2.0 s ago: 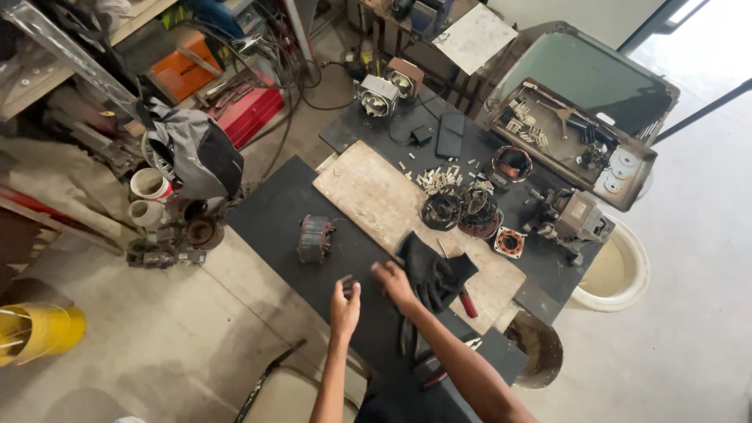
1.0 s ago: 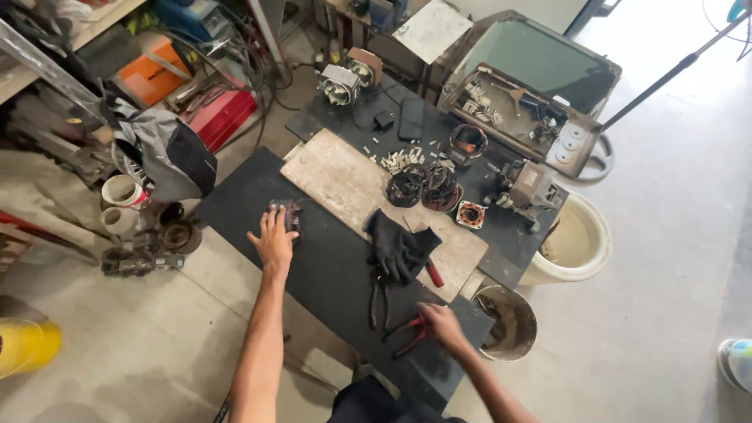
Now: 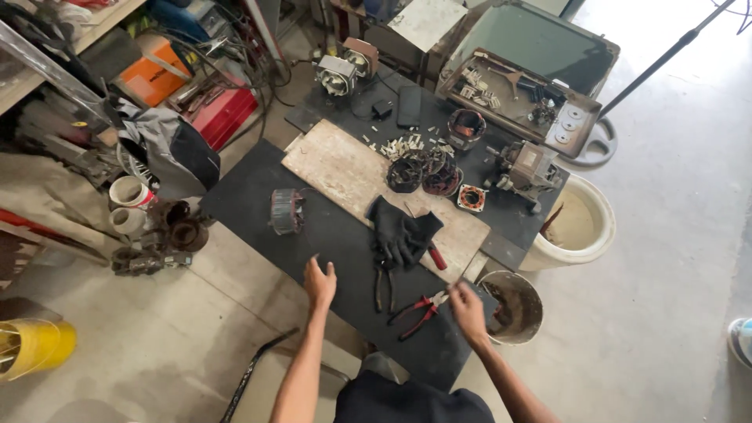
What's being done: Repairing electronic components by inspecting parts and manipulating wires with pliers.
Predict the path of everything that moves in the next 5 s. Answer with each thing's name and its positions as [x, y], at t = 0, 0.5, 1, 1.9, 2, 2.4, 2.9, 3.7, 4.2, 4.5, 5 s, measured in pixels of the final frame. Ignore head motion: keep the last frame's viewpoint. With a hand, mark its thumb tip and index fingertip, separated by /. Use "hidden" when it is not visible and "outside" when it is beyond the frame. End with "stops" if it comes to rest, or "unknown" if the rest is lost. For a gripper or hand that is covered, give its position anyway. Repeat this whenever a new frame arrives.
coiled copper wire bundle: hidden hidden hidden [451, 336] [452, 335] [453, 336] [435, 319] stops
left hand: [328, 260]/[316, 252] [341, 228]/[330, 227] [346, 250]/[352, 256] [360, 365]/[363, 363] [355, 367]/[358, 364] [320, 332]/[323, 328] [239, 233]/[245, 231] [265, 233]/[268, 220] [259, 223]/[255, 211] [251, 214]/[253, 211] [263, 211]/[264, 209]
right hand: [455, 285]/[453, 289] [468, 289]/[465, 301] [484, 308]/[481, 318] [458, 338]/[471, 333] [458, 340]/[466, 336] [469, 319]/[471, 317] [306, 229]/[312, 223] [307, 226]/[306, 221] [300, 224]/[299, 222] [298, 223]/[298, 218] [296, 218]/[298, 211]

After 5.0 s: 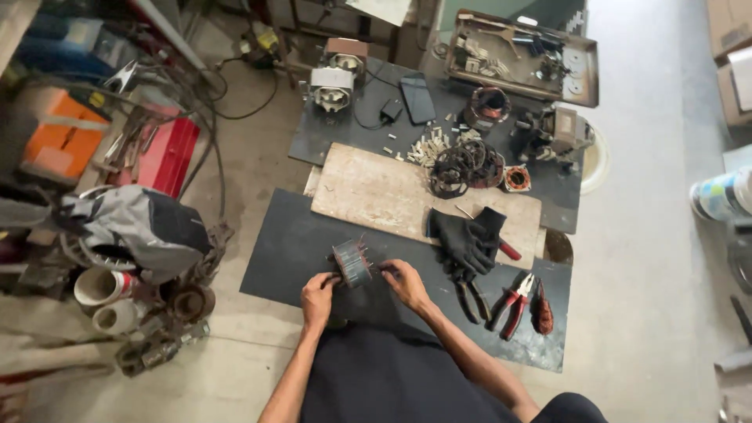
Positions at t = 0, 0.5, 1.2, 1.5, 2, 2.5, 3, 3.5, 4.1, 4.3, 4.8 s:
left hand: [338, 277]/[338, 274] [343, 269]/[343, 266] [336, 270]/[331, 270] [334, 283]/[331, 280] [342, 290]/[337, 284] [343, 299]/[337, 301] [334, 273]/[333, 270] [337, 276]/[338, 271] [336, 271]/[334, 266] [329, 276]/[325, 270] [344, 291]/[337, 284]
right hand: [382, 273]/[380, 265] [373, 274]/[373, 270] [380, 273]/[384, 271] [381, 275]/[381, 279] [368, 269]/[366, 267] [380, 261]/[381, 256] [380, 274]/[380, 264] [375, 278]/[374, 272] [378, 277]/[388, 276] [381, 270]/[387, 269] [363, 265]/[364, 262]

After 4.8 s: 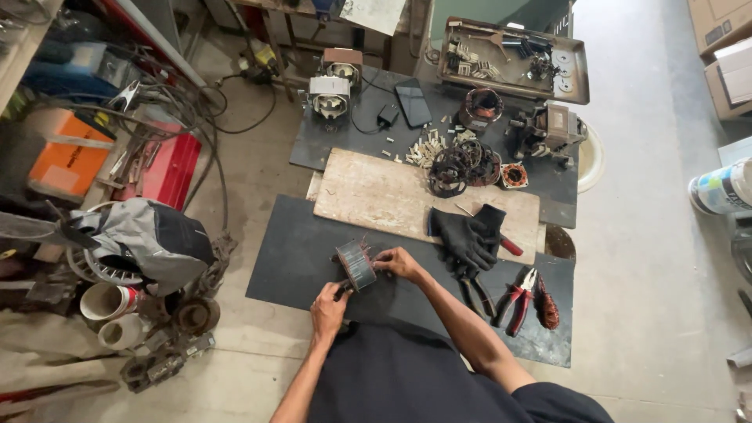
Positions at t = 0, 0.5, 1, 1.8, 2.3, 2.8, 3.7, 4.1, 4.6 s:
left hand: [352, 291]/[346, 285] [350, 291]/[346, 295] [343, 294]/[339, 298] [347, 275]/[346, 271] [355, 277]/[358, 273] [344, 273]/[342, 273] [355, 294]/[345, 288] [345, 297]/[343, 298] [343, 274]/[342, 272]
right hand: [371, 265]/[371, 263] [369, 265]/[370, 262] [372, 264]/[371, 259] [384, 273]/[384, 265] [379, 274]/[379, 268] [387, 272]/[390, 268] [362, 262]/[361, 259] [365, 261]/[364, 259] [386, 264]/[385, 260]

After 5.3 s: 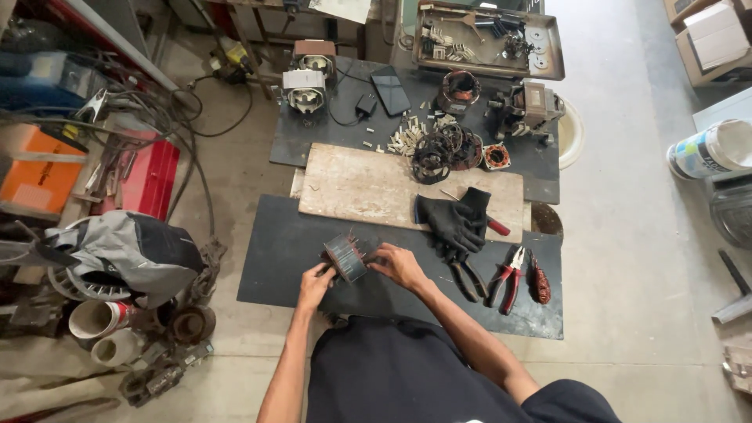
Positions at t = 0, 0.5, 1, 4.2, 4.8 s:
coiled copper wire bundle: [539, 282] [539, 282] [539, 282] outside outside
left hand: [336, 268]/[335, 263] [340, 266]/[340, 262] [312, 272]/[311, 269] outside outside
right hand: [370, 266]/[370, 261] [378, 262]/[385, 260] [398, 276]/[401, 269] outside outside

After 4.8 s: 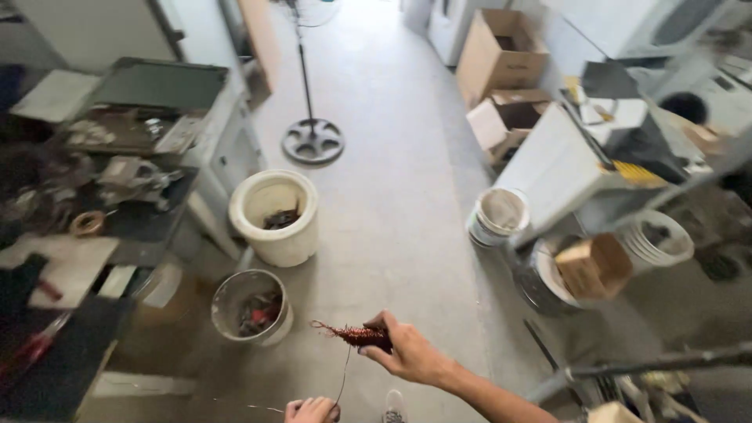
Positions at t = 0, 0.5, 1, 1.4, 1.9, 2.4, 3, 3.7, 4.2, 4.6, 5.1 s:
coiled copper wire bundle: [362, 337] outside outside outside outside outside outside outside outside outside outside
left hand: [334, 409]/[334, 415] outside outside outside outside outside outside outside outside outside outside
right hand: [363, 350]/[371, 329] outside/[289, 408] outside outside outside outside outside outside outside outside outside

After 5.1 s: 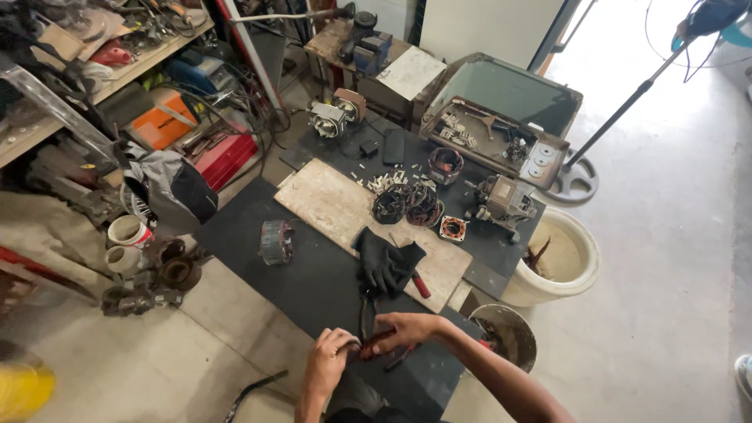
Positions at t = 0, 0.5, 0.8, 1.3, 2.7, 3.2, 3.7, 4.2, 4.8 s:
coiled copper wire bundle: [376, 344] [320, 227] [224, 200] [226, 204] [189, 170] [189, 170] [189, 170] [189, 170] hidden
left hand: [352, 345]/[359, 345] [327, 294]/[327, 292] [302, 271]/[304, 274] [295, 278]/[299, 283] [243, 263]/[249, 260] [254, 267]/[254, 261] [252, 268]/[246, 264] [254, 264]/[262, 253] [244, 255]/[245, 254]
right hand: [375, 350]/[380, 339] [348, 265]/[359, 269] [311, 280]/[314, 277] [294, 279]/[298, 284] [302, 266]/[305, 266] [291, 259]/[292, 258] [289, 260]/[291, 256] [296, 261]/[300, 258] [286, 250]/[287, 245]

